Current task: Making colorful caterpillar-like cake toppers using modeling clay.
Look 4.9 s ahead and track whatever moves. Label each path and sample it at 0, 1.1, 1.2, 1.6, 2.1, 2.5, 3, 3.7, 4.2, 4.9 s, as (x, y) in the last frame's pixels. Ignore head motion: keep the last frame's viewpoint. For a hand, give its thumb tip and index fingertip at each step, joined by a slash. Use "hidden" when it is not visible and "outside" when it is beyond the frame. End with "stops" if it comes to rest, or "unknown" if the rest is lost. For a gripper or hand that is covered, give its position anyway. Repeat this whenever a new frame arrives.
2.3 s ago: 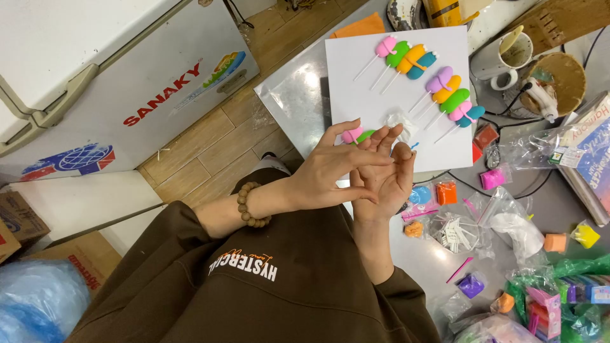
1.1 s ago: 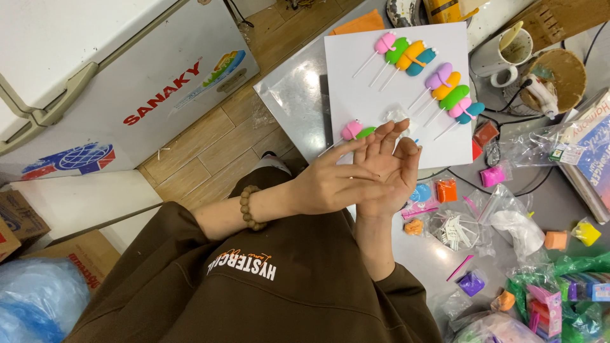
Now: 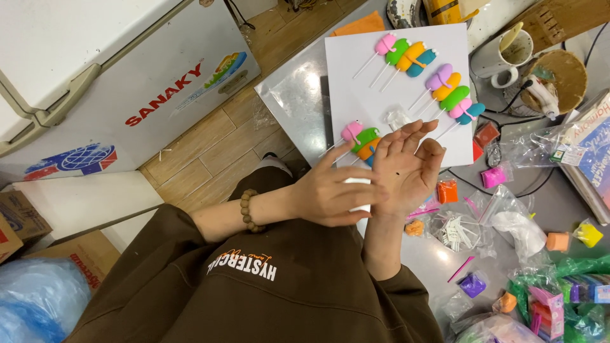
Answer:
tiny black clay bit: (397, 173) (399, 173) (398, 173) (398, 173) (397, 173) (396, 174) (396, 178) (419, 195) stops
left hand: (368, 209)/(380, 196) (376, 218)/(389, 201) (377, 216)/(390, 199) (376, 217)/(389, 201) (379, 222)/(387, 212) (386, 208)/(393, 193) (374, 186)/(379, 169) (356, 127)/(366, 107) (359, 130)/(371, 112) (353, 116)/(347, 116)
right hand: (443, 151)/(439, 153) (442, 151)/(437, 152) (442, 152)/(437, 152) (442, 151)/(437, 153) (441, 151)/(437, 153) (440, 152)/(434, 153) (436, 159)/(430, 159) (451, 182)/(448, 181) stops

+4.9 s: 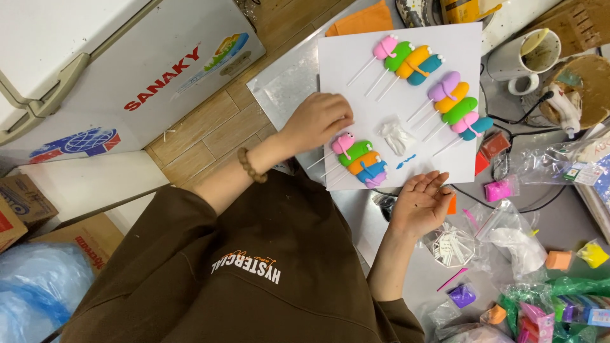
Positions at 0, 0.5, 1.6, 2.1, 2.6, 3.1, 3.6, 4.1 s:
tiny black clay bit: (417, 205) (414, 207) hidden (351, 194) (354, 192) (358, 189) (406, 197) (411, 199)
left hand: (350, 123)/(344, 122) (346, 149)/(347, 143) (348, 179)/(349, 178) (337, 162)/(333, 160) (356, 216)/(351, 208) (350, 228)/(333, 211) (341, 203)/(338, 188) (361, 165)/(353, 157)
right hand: (451, 194)/(446, 192) (449, 196)/(442, 193) (363, 176)/(356, 175) (385, 163)/(368, 176) (416, 167)/(392, 174) (414, 166)/(389, 175) (454, 188)/(440, 187) (453, 195)/(441, 193)

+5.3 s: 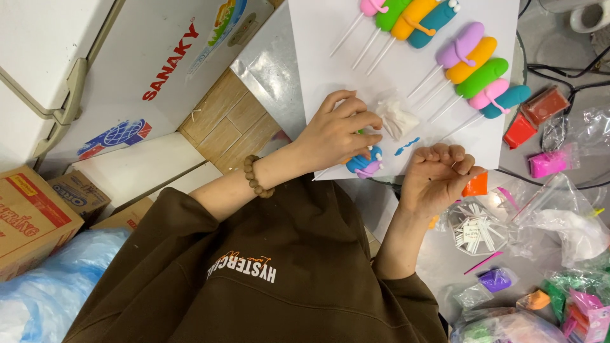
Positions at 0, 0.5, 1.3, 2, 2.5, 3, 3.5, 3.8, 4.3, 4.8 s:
tiny black clay bit: (430, 179) (429, 181) (422, 180) hidden hidden hidden hidden hidden (381, 198) hidden
left hand: (367, 157)/(376, 140) (363, 183)/(368, 149) (361, 199)/(375, 156) (354, 255)/(367, 206) (351, 260)/(361, 211) (358, 259)/(373, 210) (356, 256)/(373, 207) (359, 251)/(376, 212) (368, 204)/(379, 198) (355, 145)/(359, 136)
right hand: (483, 173)/(458, 177) (483, 174)/(458, 178) (481, 174)/(458, 182) (443, 194)/(404, 208) (446, 200)/(414, 211) (451, 199)/(419, 208) (449, 196)/(418, 204) (446, 194)/(415, 204) (446, 187)/(418, 197) (467, 176)/(448, 173)

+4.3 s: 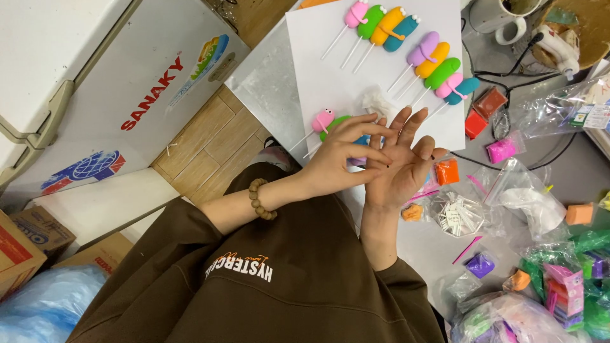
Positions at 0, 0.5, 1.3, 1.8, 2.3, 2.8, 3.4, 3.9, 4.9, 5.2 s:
five-color clay caterpillar topper with eyes: (339, 131) (339, 131) (339, 131) (339, 131) (339, 131) (339, 131) (342, 134) (351, 142) (304, 67) (316, 96)
left hand: (376, 174)/(386, 166) (358, 129)/(361, 121) (333, 171)/(373, 117) (339, 156)/(364, 120) (344, 172)/(378, 128) (343, 150)/(365, 110) (352, 172)/(373, 153) (339, 166)/(373, 126) (297, 74)/(315, 17) (283, 62)/(337, 48)
right hand: (442, 151)/(421, 161) (454, 153)/(438, 151) (451, 151)/(431, 152) (447, 150)/(427, 152) (447, 151)/(426, 152) (443, 152)/(423, 154) (444, 153)/(422, 156) (443, 153)/(421, 156) (448, 152)/(429, 156) (449, 153)/(430, 154)

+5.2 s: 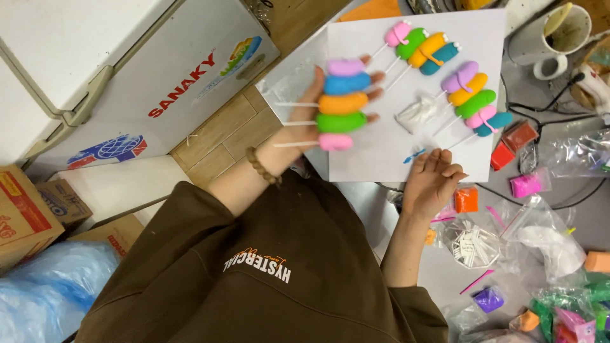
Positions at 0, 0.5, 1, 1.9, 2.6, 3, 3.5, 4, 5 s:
five-color clay caterpillar topper with eyes: (343, 103) (368, 152) (367, 163) (356, 137) stops
left hand: (316, 66)/(369, 58) (352, 136)/(402, 113) (357, 170)/(399, 133) (387, 173)/(404, 149) (388, 167)/(391, 158) (367, 137)/(364, 129) (371, 135)/(369, 130) (369, 137)/(372, 129) (380, 122)/(385, 111)
right hand: (465, 175)/(447, 174) (409, 170)/(412, 172) (387, 175)/(398, 175) (429, 180)/(417, 177) (407, 175)/(397, 170) (429, 160)/(425, 155) (427, 161)/(422, 158) (429, 162)/(425, 159) (435, 163)/(430, 159)

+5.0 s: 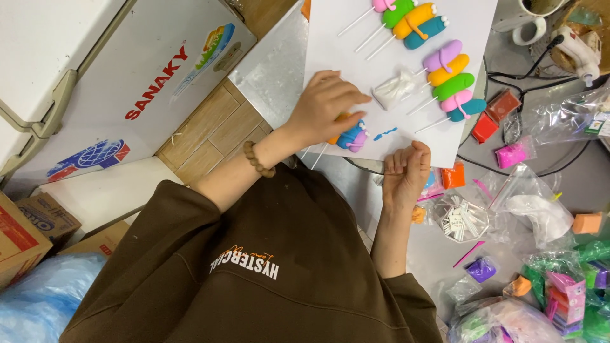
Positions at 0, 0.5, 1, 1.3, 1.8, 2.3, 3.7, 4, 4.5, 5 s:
left hand: (361, 114)/(366, 103) (330, 157)/(345, 101) (358, 176)/(370, 159) (342, 176)/(340, 172) (322, 170)/(317, 162) (324, 158)/(307, 145) (374, 201)/(380, 193) (371, 196)/(377, 190) (371, 198)/(375, 195) (370, 223)/(374, 190)
right hand: (421, 151)/(415, 146) (404, 153)/(407, 143) (379, 164)/(392, 147) (361, 167)/(380, 158) (391, 158)/(404, 149) (427, 149)/(437, 142) (435, 144)/(432, 141) (434, 143)/(433, 139) stops

